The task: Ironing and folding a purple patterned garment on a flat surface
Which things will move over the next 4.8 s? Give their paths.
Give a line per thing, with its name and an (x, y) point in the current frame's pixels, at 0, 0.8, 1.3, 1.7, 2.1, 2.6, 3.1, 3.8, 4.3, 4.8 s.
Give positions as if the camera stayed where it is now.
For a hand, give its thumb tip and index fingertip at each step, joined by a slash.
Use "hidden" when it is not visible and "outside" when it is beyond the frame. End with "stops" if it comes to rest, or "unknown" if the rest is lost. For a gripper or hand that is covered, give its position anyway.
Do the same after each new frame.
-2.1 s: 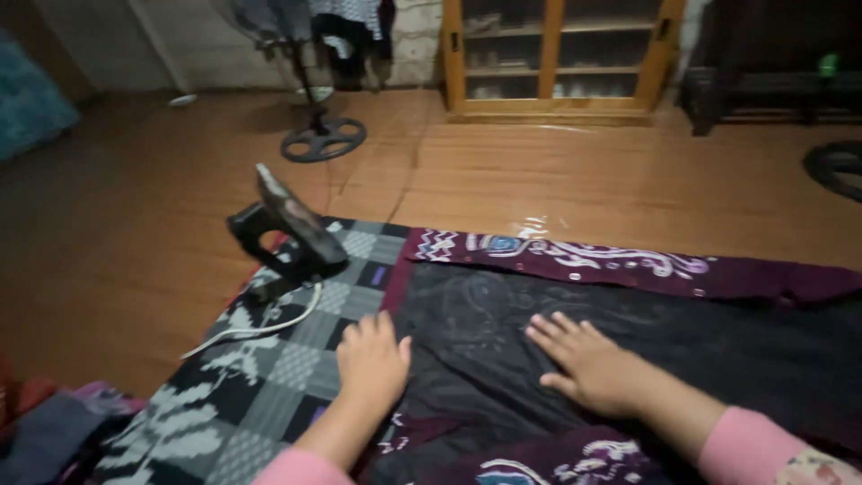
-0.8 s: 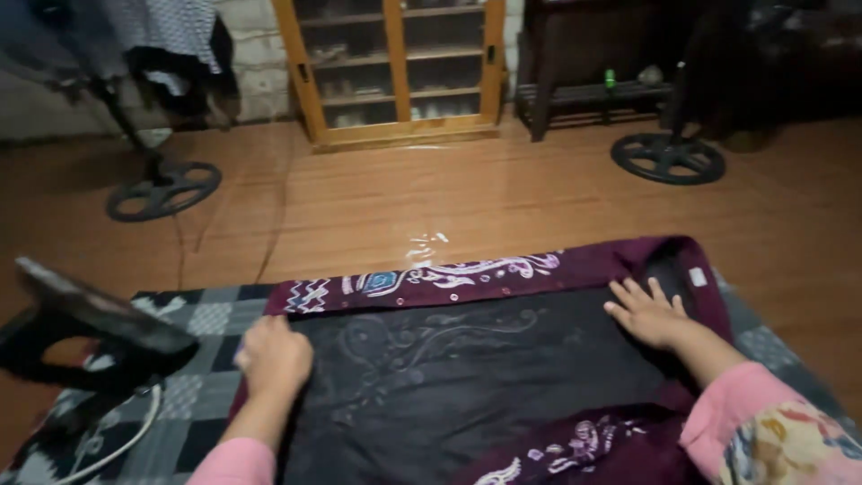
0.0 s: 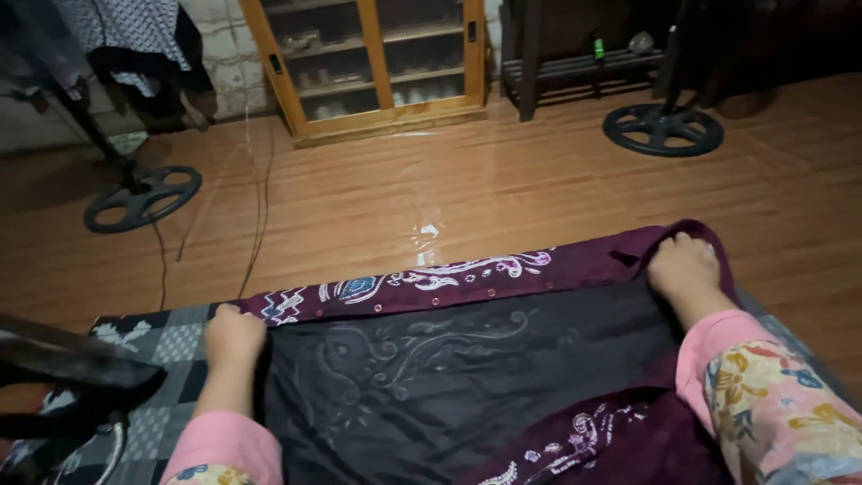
purple patterned shirt with black lining: (492, 370) (493, 377) (493, 369) (485, 364) (495, 372) (475, 382) (471, 371) (495, 355) stops
black clothes iron: (65, 377) (65, 377) (65, 377) (65, 377) (65, 377) (65, 377) (65, 377) (65, 377) (62, 356) (350, 342)
left hand: (251, 313)/(234, 309) (255, 308)/(257, 300) (257, 309)/(256, 301) (240, 362)/(211, 355) (233, 416)/(203, 401) outside/(434, 484) (390, 391)/(374, 341) (302, 366)/(286, 333) (69, 385)/(42, 374) (364, 291)/(340, 292)
right hand: (657, 253)/(664, 246) (672, 238)/(675, 231) (664, 232)/(665, 228) (640, 257)/(641, 250) (530, 359)/(528, 359) (534, 467)/(505, 465) (581, 309)/(601, 264) (498, 320)/(490, 274) (460, 358)/(440, 310) (464, 357)/(484, 289)

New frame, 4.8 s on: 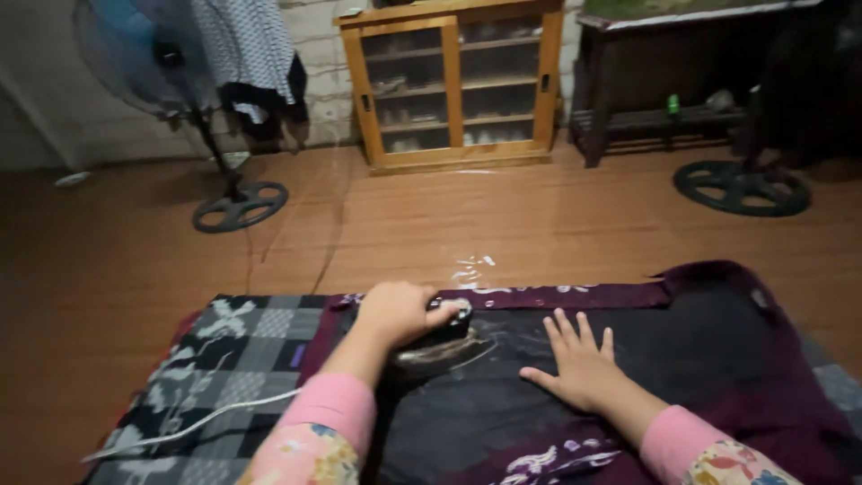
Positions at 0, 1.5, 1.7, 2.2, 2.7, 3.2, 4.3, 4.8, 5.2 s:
purple patterned shirt with black lining: (566, 384) (518, 391) (513, 384) (571, 405) (571, 405) (571, 405) (561, 395) (558, 411) (555, 406)
black clothes iron: (428, 339) (711, 334) (682, 327) (600, 333) (459, 333) (471, 327) (394, 347) (541, 352) (424, 351)
left hand: (447, 296)/(423, 295) (791, 307)/(730, 306) (755, 303)/(702, 309) (652, 294)/(607, 302) (495, 293)/(461, 299) (496, 286)/(464, 295) (425, 313)/(398, 309) (588, 325)/(541, 318) (449, 313)/(410, 319)
right hand: (526, 377)/(552, 317) (822, 326)/(803, 320) (799, 327)/(785, 314) (742, 367)/(715, 325) (739, 368)/(715, 325) (684, 370)/(678, 321) (777, 349)/(800, 309) (781, 358)/(760, 320) (790, 360)/(772, 321)

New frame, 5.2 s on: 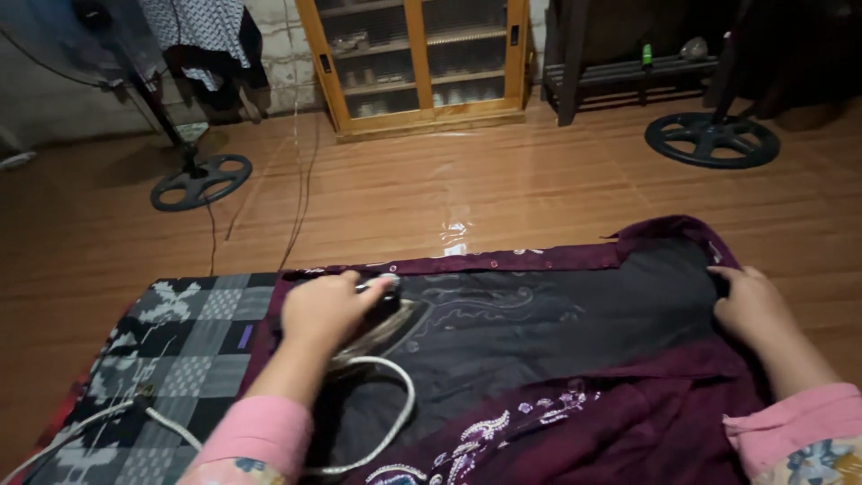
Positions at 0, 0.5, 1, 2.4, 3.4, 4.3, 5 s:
purple patterned shirt with black lining: (505, 364) (520, 361) (520, 361) (514, 364) (471, 345) (493, 336) (464, 339)
black clothes iron: (364, 323) (294, 323) (450, 297) (460, 323) (555, 339) (608, 328) (564, 312)
left hand: (388, 283)/(352, 291) (304, 281)/(272, 294) (487, 272)/(442, 280) (510, 291)/(463, 294) (649, 313)/(585, 304) (741, 321)/(667, 303) (654, 278)/(601, 283)
right hand: (725, 301)/(710, 264) (664, 303)/(660, 260) (597, 340)/(582, 282) (650, 397)/(649, 397) (740, 375)/(740, 367) (752, 405)/(771, 366) (754, 408)/(765, 364)

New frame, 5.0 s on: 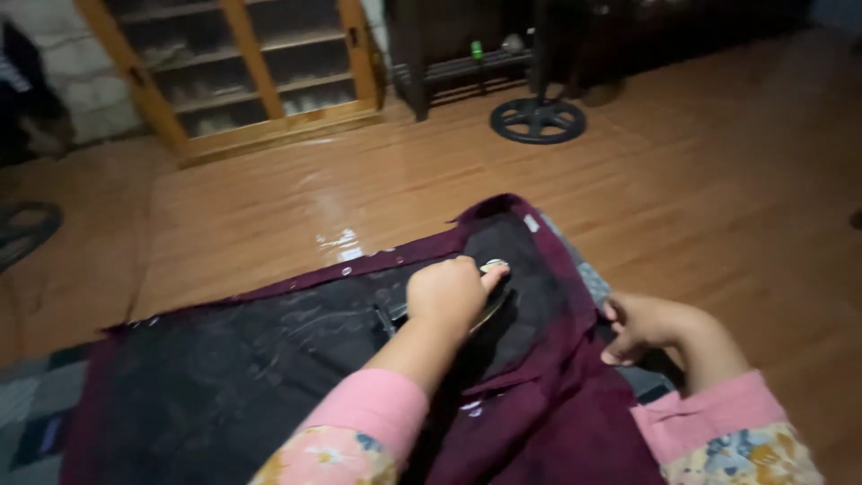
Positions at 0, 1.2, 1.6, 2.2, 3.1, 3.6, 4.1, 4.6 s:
purple patterned shirt with black lining: (350, 370) (345, 421) (371, 396) (371, 395) (371, 393) outside stops
black clothes iron: (451, 310) (365, 374) (388, 433) (431, 453) (443, 409) (434, 421) outside outside
left hand: (504, 270)/(463, 284) (389, 353)/(343, 352) (407, 417)/(353, 406) (382, 447)/(343, 424) outside (432, 440)/(396, 433) outside outside
right hand: (606, 360)/(607, 319) outside outside unknown

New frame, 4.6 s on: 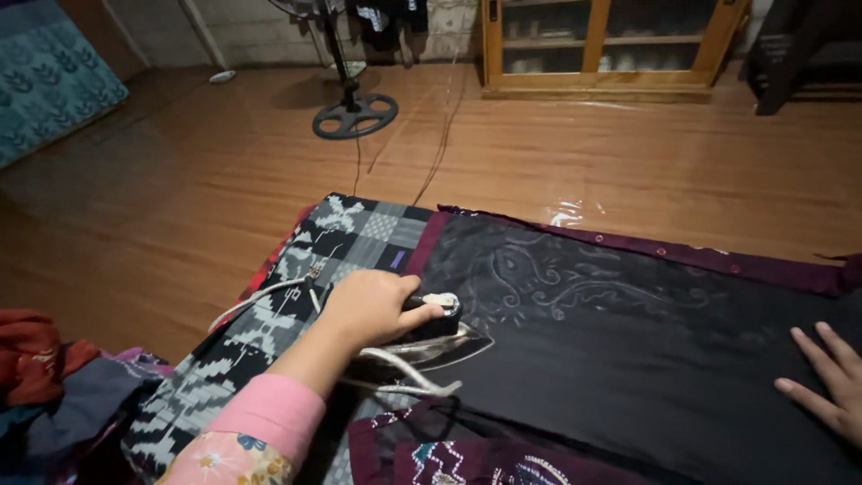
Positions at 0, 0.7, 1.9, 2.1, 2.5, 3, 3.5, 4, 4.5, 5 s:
purple patterned shirt with black lining: (626, 370) (626, 370) (645, 350) (650, 351) (661, 356) (649, 356) (673, 363) (656, 362) (610, 330) (610, 330)
black clothes iron: (404, 334) (384, 299) (545, 282) (482, 279) (393, 281) (569, 254) (651, 265) (536, 258) (524, 252) (435, 240)
left hand: (441, 304)/(402, 299) (426, 273)/(390, 275) (613, 252)/(566, 255) (534, 245)/(494, 250) (439, 243)/(405, 257) (662, 228)/(596, 229) (767, 242)/(692, 244) (604, 223)/(556, 234) (560, 207)/(523, 224) (443, 197)/(422, 211)
right hand: (807, 398)/(777, 378) (771, 390)/(794, 331) outside outside outside outside outside outside (613, 285)/(618, 245) (612, 289)/(617, 248)

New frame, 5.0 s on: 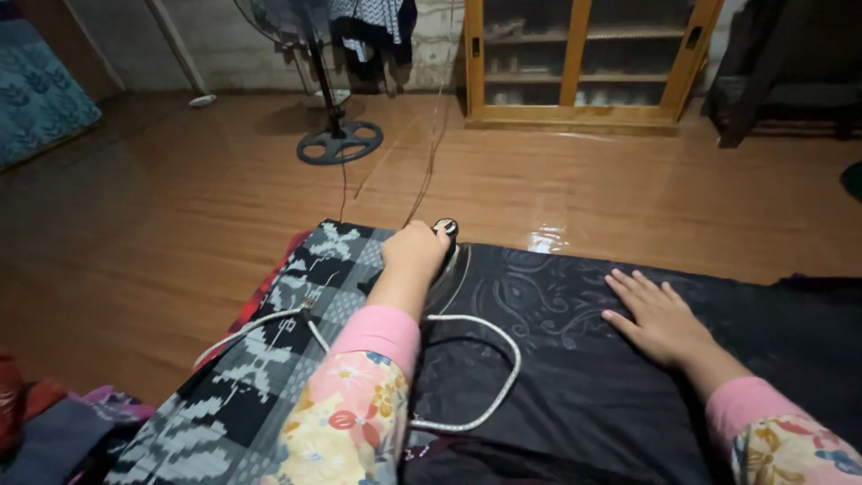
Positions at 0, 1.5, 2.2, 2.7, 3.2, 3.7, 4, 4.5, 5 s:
black clothes iron: (428, 269) (399, 310) (411, 270) (417, 259) (416, 259) (417, 257) (416, 257) (414, 262) (368, 293)
left hand: (443, 229)/(421, 242) (410, 265)/(390, 271) (424, 230)/(404, 239) (437, 213)/(410, 232) (433, 211)/(410, 233) (435, 221)/(409, 235) (436, 216)/(408, 234) (431, 217)/(408, 237) (376, 244)/(360, 267)
right hand: (607, 318)/(610, 277) (460, 341)/(458, 301) (459, 343)/(459, 302) (461, 344)/(460, 302) (459, 344)/(468, 299) (459, 344)/(469, 298) (458, 344)/(469, 297) (519, 321)/(532, 283) (557, 319)/(571, 281)

